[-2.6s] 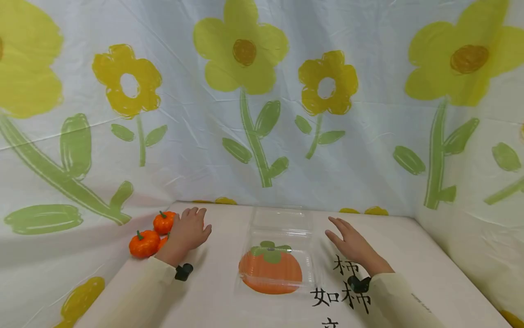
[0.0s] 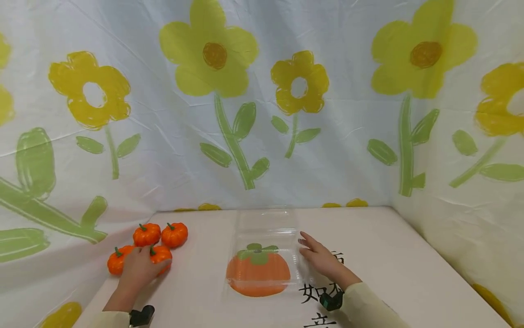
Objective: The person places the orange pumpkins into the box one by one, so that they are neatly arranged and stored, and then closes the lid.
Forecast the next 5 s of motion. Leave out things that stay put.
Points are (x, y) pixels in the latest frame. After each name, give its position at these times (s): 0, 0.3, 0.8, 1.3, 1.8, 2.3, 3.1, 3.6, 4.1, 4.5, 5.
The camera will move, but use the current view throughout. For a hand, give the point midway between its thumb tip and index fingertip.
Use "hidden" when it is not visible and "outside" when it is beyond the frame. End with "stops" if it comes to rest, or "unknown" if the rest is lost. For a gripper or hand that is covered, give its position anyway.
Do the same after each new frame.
small orange pumpkin: (161, 257) (162, 257) (170, 253) (179, 250) (190, 248) (201, 246) (220, 243) (233, 244) (245, 247) (254, 251) (265, 256)
left hand: (159, 256) (160, 257) (169, 253) (179, 251) (191, 248) (204, 244) (224, 242) (236, 243) (249, 247) (259, 251) (269, 256)

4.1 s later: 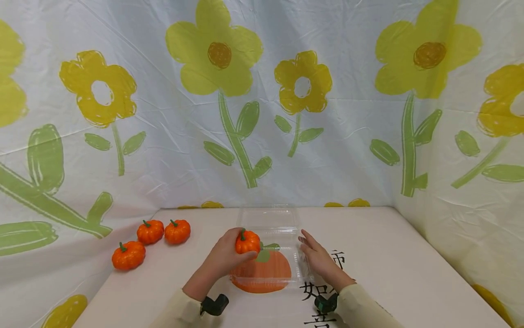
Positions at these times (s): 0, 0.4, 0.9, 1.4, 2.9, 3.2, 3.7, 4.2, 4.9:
small orange pumpkin: (247, 243) (256, 247) (267, 253) (276, 257) (291, 263) stops
left hand: (251, 244) (261, 248) (271, 253) (280, 257) (296, 264) (297, 264) (297, 263) (289, 256) (259, 244)

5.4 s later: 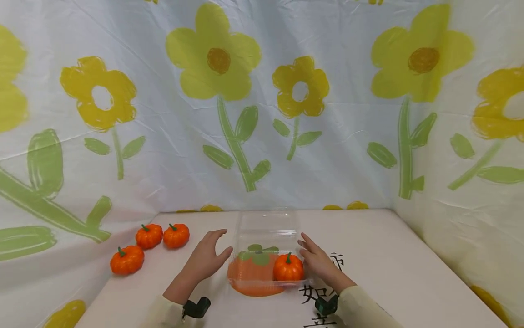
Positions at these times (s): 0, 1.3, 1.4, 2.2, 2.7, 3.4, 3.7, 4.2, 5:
left hand: (230, 241) (175, 239) (171, 239) (141, 243) (131, 244) (122, 248) (123, 251) (127, 256) (133, 249)

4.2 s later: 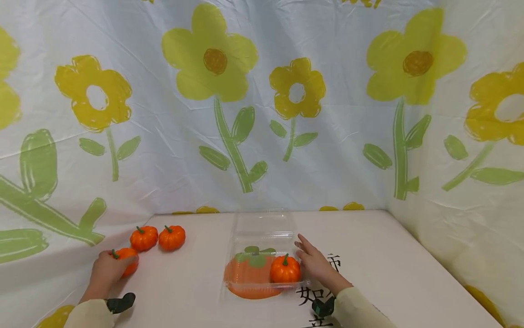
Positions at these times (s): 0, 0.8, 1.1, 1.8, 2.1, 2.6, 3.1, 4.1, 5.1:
small orange pumpkin: (124, 262) (131, 258) (136, 252) (148, 243) (160, 241) (180, 238) (194, 238) (224, 243) (246, 255)
left hand: (121, 258) (128, 252) (135, 246) (147, 239) (160, 236) (182, 234) (197, 234) (228, 240) (251, 256)

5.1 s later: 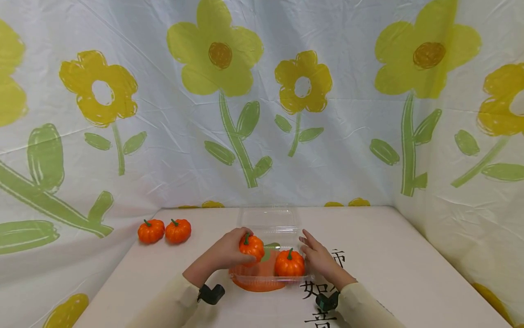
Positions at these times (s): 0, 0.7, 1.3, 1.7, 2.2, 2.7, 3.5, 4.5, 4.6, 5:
small orange pumpkin: (251, 250) (256, 259) (259, 263) (259, 264) (259, 264) stops
left hand: (255, 250) (261, 260) (263, 265) (262, 266) (263, 262) (255, 243) (224, 230) (197, 228) (194, 229) (186, 230)

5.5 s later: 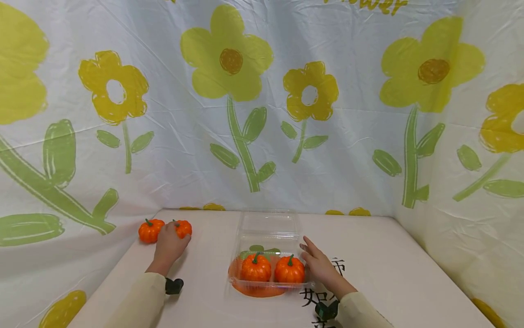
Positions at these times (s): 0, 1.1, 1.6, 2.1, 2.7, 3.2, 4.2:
small orange pumpkin: (181, 230) (180, 229) (181, 229) (183, 228) (188, 227) (192, 223) (207, 220)
left hand: (182, 232) (177, 230) (179, 228) (180, 230) (185, 229) (190, 225) (207, 220)

